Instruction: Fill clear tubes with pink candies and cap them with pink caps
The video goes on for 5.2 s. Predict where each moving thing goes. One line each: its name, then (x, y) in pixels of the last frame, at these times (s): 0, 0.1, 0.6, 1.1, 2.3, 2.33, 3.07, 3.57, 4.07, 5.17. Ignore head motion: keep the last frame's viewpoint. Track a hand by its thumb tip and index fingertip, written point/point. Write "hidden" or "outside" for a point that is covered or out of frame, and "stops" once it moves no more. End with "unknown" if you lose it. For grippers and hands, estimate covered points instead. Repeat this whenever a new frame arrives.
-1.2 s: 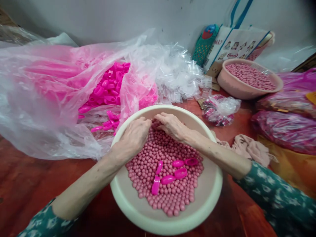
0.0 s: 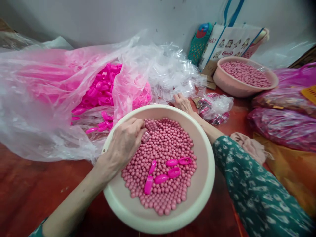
clear plastic candy tube: (146, 137) (146, 137) (141, 133) stops
left hand: (144, 128)/(144, 132) (145, 133)/(146, 136) (149, 173)/(148, 178) (141, 156)/(147, 155) (146, 158)/(145, 159) (146, 159)/(146, 159) (155, 163)/(155, 163) (156, 171)/(155, 170) (152, 160)/(157, 155) (151, 162)/(153, 162)
right hand: (172, 103)/(173, 99) (170, 103)/(171, 98) (179, 96)/(179, 96) (184, 144)/(180, 150) (163, 154)/(162, 159) (162, 155)/(163, 159) (153, 165)/(149, 150) (156, 174)/(161, 164) (160, 152)/(146, 152) (155, 162)/(157, 161)

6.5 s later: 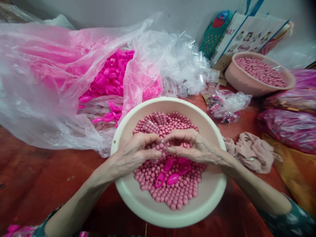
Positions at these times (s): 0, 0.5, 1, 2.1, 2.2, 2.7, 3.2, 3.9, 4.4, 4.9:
clear plastic candy tube: (160, 148) (158, 134) (156, 138) (155, 139) (151, 139) (146, 140) (151, 143) (151, 146) (149, 145) (145, 144)
pink flip-top cap: (163, 173) (163, 173) (163, 173) (158, 169) (165, 160) (165, 144) (163, 134) (155, 140) (149, 140) (143, 136)
left hand: (166, 152)/(166, 149) (161, 141)/(161, 139) (156, 144)/(156, 140) (161, 146)/(159, 138) (156, 144)/(155, 138) (152, 145)/(150, 137) (156, 151)/(155, 142) (156, 152)/(158, 144) (156, 152)/(156, 145) (151, 145)/(150, 142)
right hand: (170, 150)/(162, 147) (174, 138)/(172, 141) (174, 145)/(177, 150) (169, 165)/(174, 166) (176, 161)/(178, 161) (175, 146)/(168, 139) (174, 138)/(161, 128) (164, 144)/(160, 142) (160, 143)/(155, 142) (156, 141)/(147, 134)

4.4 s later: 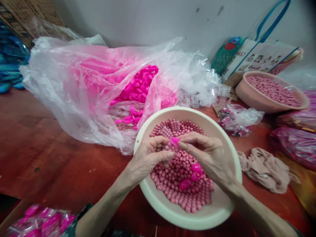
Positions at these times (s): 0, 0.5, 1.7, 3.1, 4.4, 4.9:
clear plastic candy tube: (170, 146) (167, 145) (163, 146) (162, 147) (166, 148) (167, 147)
pink flip-top cap: (175, 141) (169, 137) (164, 138) (167, 143) (169, 143) (171, 142)
left hand: (177, 153)/(176, 147) (173, 146)/(171, 144) (171, 146)/(170, 145) (170, 149)/(169, 150) (173, 147)/(173, 150) (172, 146)/(173, 138)
right hand: (181, 145)/(178, 143) (178, 143)/(172, 136) (175, 140)/(171, 136) (184, 156)/(165, 137) (164, 161)/(165, 141) (169, 158)/(168, 136)

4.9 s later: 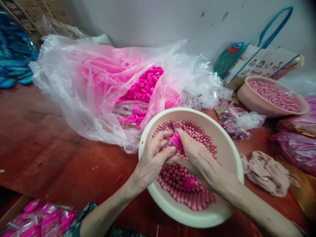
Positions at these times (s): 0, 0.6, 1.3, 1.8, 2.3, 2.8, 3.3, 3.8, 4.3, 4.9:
clear plastic candy tube: (172, 146) (169, 148) (109, 159) hidden hidden hidden hidden hidden hidden hidden
clear plastic candy tube: hidden hidden (169, 132) (172, 131) (180, 135) (181, 150) (181, 151) (182, 153) (183, 156) (184, 160)
pink flip-top cap: (176, 141) (170, 141) (104, 141) hidden hidden hidden hidden hidden hidden hidden
pink flip-top cap: (201, 167) (201, 167) (201, 167) (201, 167) (201, 167) (201, 167) (206, 155) (199, 148) (192, 151) (190, 153)
left hand: (177, 146)/(178, 137) (172, 146)/(174, 133) (104, 152)/(97, 137) unknown
right hand: (173, 157)/(173, 135) (157, 156)/(168, 146) (198, 158)/(197, 157) (176, 136)/(172, 133) (176, 139)/(180, 140) (202, 160)/(196, 154) (203, 154)/(203, 153) (207, 157)/(207, 154) (204, 156)/(193, 149) (204, 163)/(191, 155)

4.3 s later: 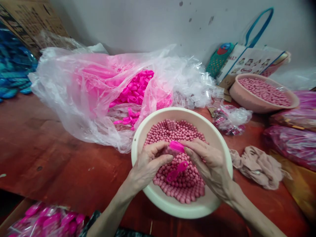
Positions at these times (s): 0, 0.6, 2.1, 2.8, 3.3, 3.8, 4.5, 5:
clear plastic candy tube: (171, 153) (172, 156) (169, 163) (169, 155) (166, 153) (163, 150) hidden hidden
pink flip-top cap: (177, 147) (176, 149) (171, 153) (173, 148) (168, 149) (166, 143) hidden hidden
left hand: (175, 156)/(178, 152) (175, 159)/(177, 159) (176, 156)/(178, 158) (172, 152)/(172, 135) (169, 154)/(173, 151) (172, 150)/(168, 137) unknown
right hand: (188, 151)/(178, 144) (189, 157)/(176, 150) (175, 164)/(178, 167) (170, 161)/(173, 151) (162, 160)/(173, 159) (159, 164)/(165, 147) (181, 144)/(189, 142) (179, 131)/(176, 121)

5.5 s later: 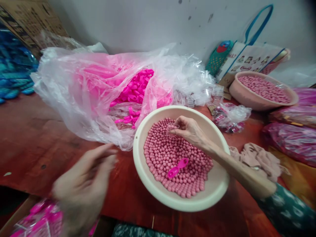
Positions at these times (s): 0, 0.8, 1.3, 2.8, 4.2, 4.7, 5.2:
clear plastic candy tube: (172, 130) (162, 147) (169, 149) (163, 154) (146, 162) (143, 174) outside
pink flip-top cap: (178, 168) (184, 167) (182, 148) (163, 145) (145, 150) (142, 159) outside
left hand: (112, 163)/(105, 145) (169, 148)/(166, 141) (175, 151)/(175, 150) (165, 147)/(168, 146) (159, 145)/(161, 145) (158, 152)/(159, 150) outside
right hand: (172, 129)/(176, 129) (180, 160)/(180, 164) (181, 148)/(178, 145) (173, 156)/(171, 156) unknown

